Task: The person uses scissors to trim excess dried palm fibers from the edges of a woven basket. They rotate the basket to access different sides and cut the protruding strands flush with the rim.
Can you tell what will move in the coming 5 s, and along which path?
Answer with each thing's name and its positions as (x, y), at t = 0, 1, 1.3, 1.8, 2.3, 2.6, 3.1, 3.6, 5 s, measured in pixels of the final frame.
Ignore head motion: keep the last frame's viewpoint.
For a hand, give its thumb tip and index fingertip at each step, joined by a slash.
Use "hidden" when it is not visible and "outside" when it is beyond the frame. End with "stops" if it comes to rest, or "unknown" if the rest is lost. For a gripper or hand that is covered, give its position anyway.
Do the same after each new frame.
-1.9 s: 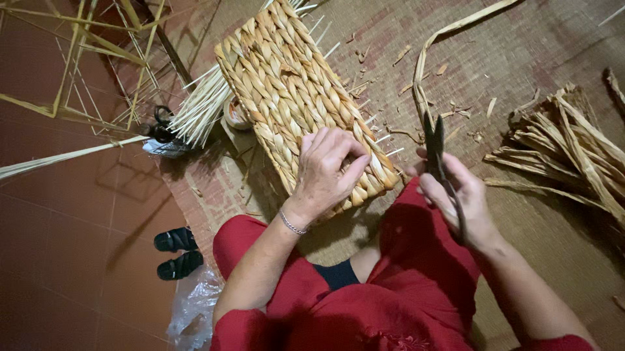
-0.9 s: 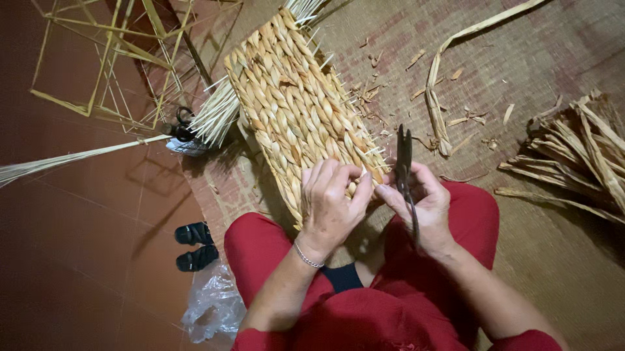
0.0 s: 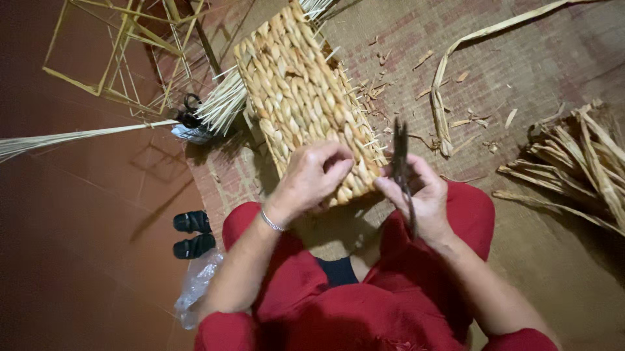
woven rectangular basket: (309, 107) (308, 98) (309, 102) (307, 106) (312, 104) (322, 111) (324, 115) (314, 113) (312, 99)
large dark metal scissors: (402, 174) (436, 181) (422, 202) (416, 189) (436, 212) (426, 218) (405, 216) (422, 202) (418, 154)
left hand: (346, 162)/(347, 159) (366, 186)/(373, 157) (372, 223)/(377, 178) (369, 213)/(376, 179) (354, 205)/(367, 180) (341, 202)/(357, 184) (341, 202)/(351, 186) (340, 202)/(352, 185) (362, 204)/(378, 173)
right hand: (380, 182)/(389, 159) (428, 186)/(420, 164) (418, 212)/(410, 188) (408, 193)/(405, 184) (439, 214)/(419, 203) (417, 221)/(411, 203) (389, 219)/(392, 190) (409, 206)/(412, 194) (407, 149)/(403, 136)

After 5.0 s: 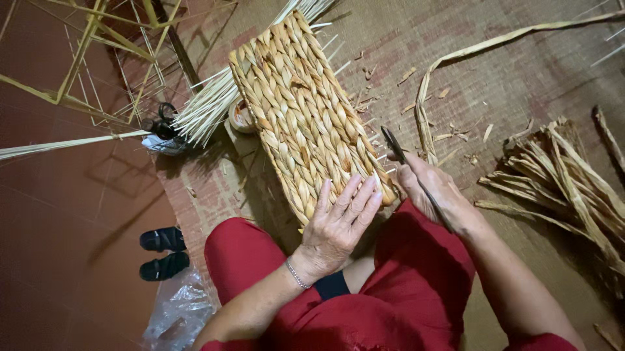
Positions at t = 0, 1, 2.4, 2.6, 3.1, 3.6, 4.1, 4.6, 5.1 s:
large dark metal scissors: (410, 171) (401, 151) (379, 104) (376, 97) (381, 91) (369, 81) (370, 83) (375, 80) (362, 73)
left hand: (361, 222)/(377, 191) (366, 220)/(379, 194) (372, 224)/(383, 198) stops
right hand: (400, 166)/(394, 154) (396, 148)/(396, 155) (371, 97)/(377, 114) (365, 91)/(369, 106) (374, 82)/(370, 102) (357, 78)/(363, 91) (358, 81)/(365, 82) (367, 76)/(367, 87) (350, 65)/(356, 82)

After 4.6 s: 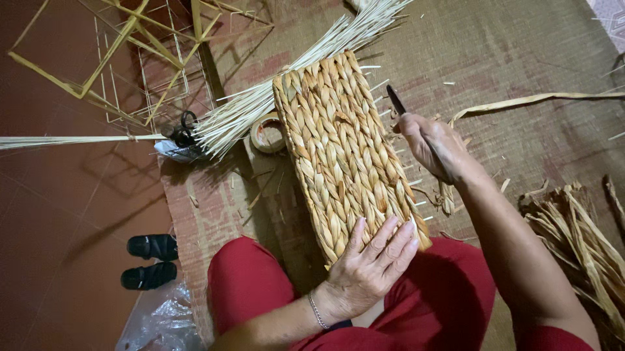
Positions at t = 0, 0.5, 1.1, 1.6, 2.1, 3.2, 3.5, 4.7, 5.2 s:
woven rectangular basket: (349, 156) (350, 155) (348, 153) (348, 159) (346, 161) (346, 164) (346, 164) (345, 158) (355, 172)
large dark metal scissors: (410, 123) (398, 114) (439, 143) (460, 201) (403, 216) (437, 227) (443, 230) (411, 223) (451, 307)
left hand: (399, 264)/(413, 237) (399, 264)/(414, 238) (397, 273)/(411, 250) (328, 197)/(329, 175) (343, 197)/(339, 195) (297, 177)/(298, 171) (343, 189)/(348, 180) (350, 178)/(347, 180) (301, 255)/(302, 249)
right hand: (406, 118)/(399, 127) (391, 106)/(389, 120) (412, 145)/(429, 126) (441, 211)/(437, 168) (383, 245)/(379, 191) (417, 244)/(423, 191) (429, 251)/(432, 196) (386, 241)/(404, 198) (450, 298)/(431, 302)

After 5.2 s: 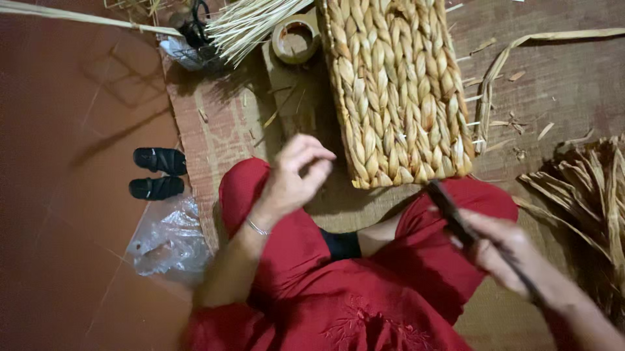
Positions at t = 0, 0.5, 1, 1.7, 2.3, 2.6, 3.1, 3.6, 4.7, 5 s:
woven rectangular basket: (398, 78) (398, 78) (398, 78) (402, 59) (428, 60) (479, 99) (475, 114) (476, 113) (470, 118) (479, 118)
large dark metal scissors: (471, 234) (405, 237) (469, 214) (492, 170) (584, 133) outside outside (506, 121) (500, 134) (503, 162)
left hand: (326, 164)/(328, 158) (351, 190)/(347, 188) (334, 142)/(325, 122) outside outside (336, 135)/(316, 109) (350, 136)/(336, 123) (417, 91)/(419, 83) (335, 69)/(335, 54) (356, 110)/(360, 98)
right hand: (473, 225)/(449, 230) (404, 235)/(387, 235) (492, 215)/(445, 188) (477, 168)/(478, 150) (564, 125)/(561, 117) outside outside (471, 150)/(483, 91) (495, 158)/(490, 100) (498, 185)/(494, 127)

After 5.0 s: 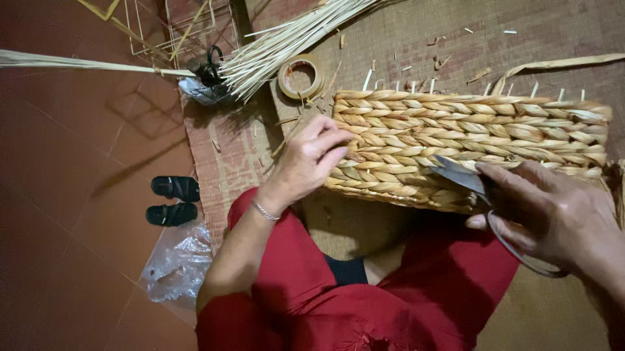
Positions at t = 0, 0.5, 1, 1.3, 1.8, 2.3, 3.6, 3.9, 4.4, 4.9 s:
woven rectangular basket: (467, 151) (467, 145) (464, 146) (467, 149) (468, 149) (464, 151) (457, 145) (453, 139) (432, 122) (417, 125)
large dark metal scissors: (493, 195) (522, 200) (460, 174) (437, 161) (423, 158) (421, 157) outside (605, 189) (568, 177) (542, 172)
left hand: (345, 149)/(348, 138) (349, 144)/(354, 136) (353, 139)/(353, 130) (361, 138)/(358, 135) (349, 144)/(363, 134) (359, 142)/(360, 137) (333, 146)/(321, 114) (346, 148)/(336, 115) (328, 162)/(304, 113) (318, 177)/(295, 146)
right hand: (491, 217)/(481, 161) (517, 214)/(526, 163) (441, 205)/(450, 149) (413, 192)/(412, 135) (410, 183)/(402, 130) (414, 176)/(401, 129) outside (581, 183)/(595, 169) (545, 174)/(572, 152) (515, 173)/(539, 153)

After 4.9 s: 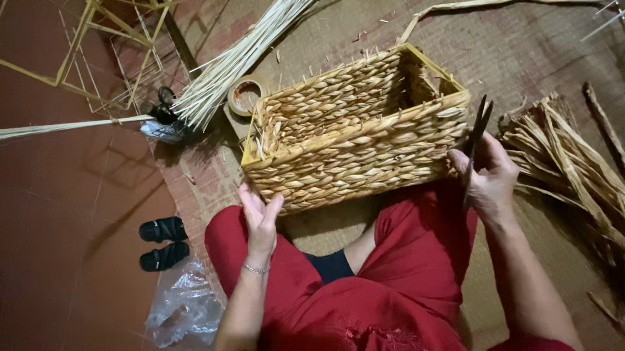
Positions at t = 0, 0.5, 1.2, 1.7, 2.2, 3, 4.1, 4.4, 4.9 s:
woven rectangular basket: (356, 132) (347, 129) (341, 128) (343, 125) (339, 126) (346, 126) (356, 148) (353, 156) (340, 168)
large dark metal scissors: (474, 148) (463, 130) (463, 121) (411, 120) (406, 114) (496, 117) (497, 216) (497, 216) hidden
left hand: (279, 199)/(253, 175) (351, 132)/(362, 113) (351, 92)/(350, 91) (349, 89)/(347, 85) (351, 90)/(348, 86) (341, 79)/(336, 57) (378, 163)/(359, 137) (234, 224)/(214, 201) (263, 233)/(238, 209)
right hand: (451, 154)/(468, 132) (438, 130)/(458, 111) (432, 129)/(463, 99) (388, 140)/(402, 96) (383, 137)/(397, 90) (461, 124)/(487, 97) (441, 165)/(459, 134) (439, 181)/(455, 157) (431, 203)/(443, 175)

